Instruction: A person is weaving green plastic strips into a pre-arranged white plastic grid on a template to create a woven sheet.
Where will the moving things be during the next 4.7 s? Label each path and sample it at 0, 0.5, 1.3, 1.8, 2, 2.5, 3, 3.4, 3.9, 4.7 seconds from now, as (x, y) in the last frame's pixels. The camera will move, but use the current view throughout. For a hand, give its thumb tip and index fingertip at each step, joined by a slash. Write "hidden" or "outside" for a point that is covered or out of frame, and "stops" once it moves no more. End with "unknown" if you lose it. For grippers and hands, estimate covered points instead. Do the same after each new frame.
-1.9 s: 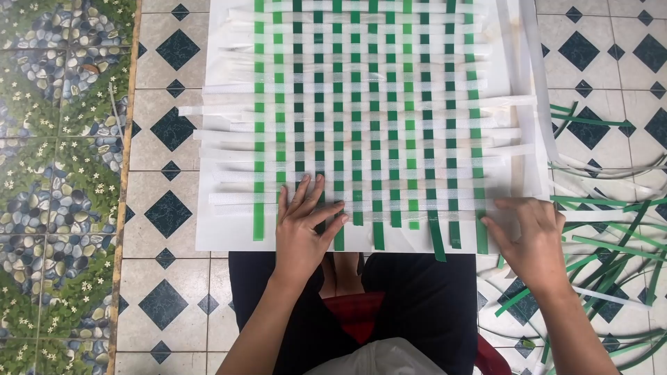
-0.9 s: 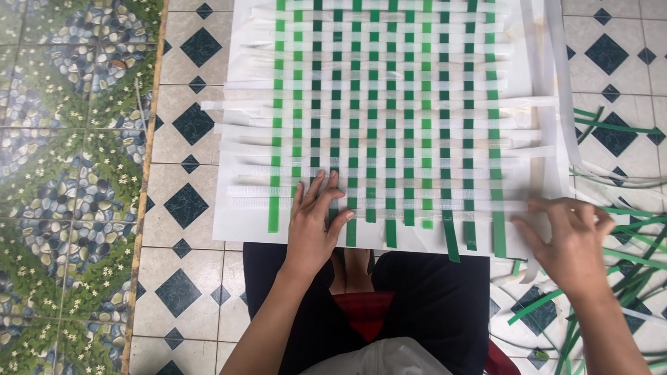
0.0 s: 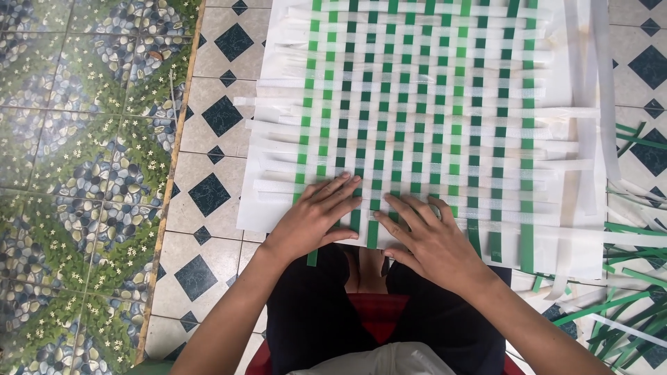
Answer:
long white plastic strip: (504, 227) (506, 226) (504, 229) (505, 235) (504, 235) (497, 235) (493, 236) (483, 237) (469, 236) (465, 229)
left hand: (359, 237)/(364, 201) (359, 236)/(360, 211) (361, 234)/(359, 211) (360, 235)/(358, 211) (360, 235)/(353, 214) (346, 223)/(342, 211) (341, 223)/(341, 213) (341, 224)/(343, 209) (342, 226)/(342, 217) (349, 223)/(342, 215)
right hand: (385, 252)/(378, 217) (379, 262)/(372, 217) (377, 269)/(373, 220) (377, 269)/(372, 218) (377, 268)/(370, 217) (380, 268)/(374, 215) (377, 275)/(372, 220) (374, 272)/(370, 220) (380, 262)/(378, 212) (406, 228)/(409, 194)

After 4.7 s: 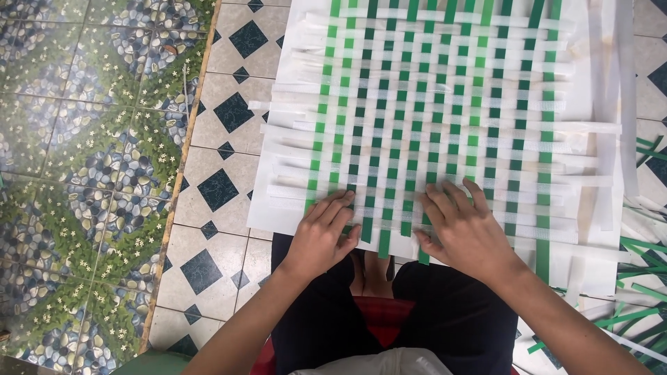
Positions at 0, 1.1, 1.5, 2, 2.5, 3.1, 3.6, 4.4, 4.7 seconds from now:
long white plastic strip: (477, 236) (464, 231) (461, 237) (460, 232) (450, 234) (442, 232) (438, 233) (430, 229) (425, 231)
left hand: (359, 225)/(352, 217) (336, 283)/(332, 229) (333, 261)/(330, 227) (341, 274)/(329, 229) (342, 277)/(325, 219) (327, 297)/(322, 213) (316, 234)/(322, 223) (316, 235)/(319, 222) (317, 234)/(317, 220)
right hand: (417, 233)/(421, 199) (347, 253)/(344, 219) (347, 260)/(341, 219) (348, 266)/(341, 221) (344, 273)/(340, 220) (356, 270)/(348, 225) (353, 270)/(342, 225) (352, 268)/(348, 224) (356, 269)/(349, 220)

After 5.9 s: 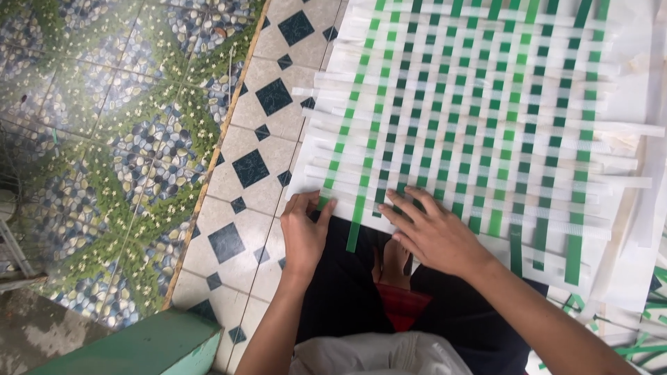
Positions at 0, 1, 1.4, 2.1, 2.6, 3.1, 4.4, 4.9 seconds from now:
light green plastic strip: (354, 96) (361, 94) (361, 98) (366, 99) (365, 100) (365, 100) (358, 111) (356, 114)
left hand: (332, 202)/(320, 197) (347, 215)/(344, 208) (361, 86)/(350, 83) (373, 51)/(362, 101) (384, 195)/(381, 190) (384, 235)/(382, 206) (354, 217)/(345, 193) (356, 219)/(341, 194)
right hand: (393, 234)/(381, 209) (416, 221)/(377, 202) (417, 222)/(378, 203) (412, 168)/(429, 121) (411, 169)/(431, 125) (406, 180)/(431, 127) (407, 211)/(410, 163) (408, 212)/(408, 164)

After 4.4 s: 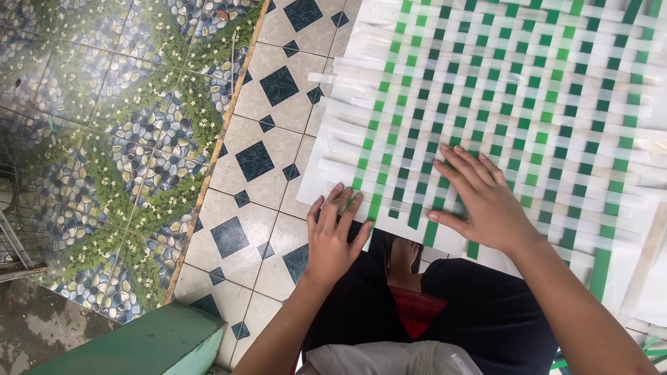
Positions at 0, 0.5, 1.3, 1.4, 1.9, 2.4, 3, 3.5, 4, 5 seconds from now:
light green plastic strip: (379, 106) (377, 109) (380, 96) (380, 97) (382, 99) (381, 100) (381, 102) (380, 102) (385, 98) (388, 89)
left hand: (372, 221)/(363, 195) (374, 223)/(359, 197) (346, 214)/(382, 128) (346, 214)/(386, 129) (350, 219)/(386, 138) (356, 223)/(393, 131) (353, 228)/(384, 136) (354, 230)/(387, 134) (351, 219)/(390, 136) (385, 130)/(400, 49)

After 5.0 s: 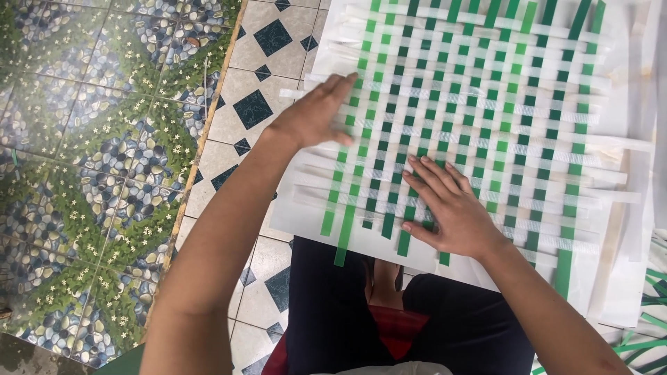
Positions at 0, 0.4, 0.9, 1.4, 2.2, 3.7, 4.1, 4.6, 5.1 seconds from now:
left hand: (349, 151)/(357, 73) (337, 144)/(349, 93) (335, 142)/(352, 89) (337, 142)/(356, 88) (340, 140)/(360, 92) (342, 141)/(355, 87) (337, 142)/(368, 96) (340, 142)/(363, 75) (338, 147)/(361, 74)
right hand: (401, 226)/(401, 175) (407, 199)/(415, 149) (410, 179)/(433, 129) stops

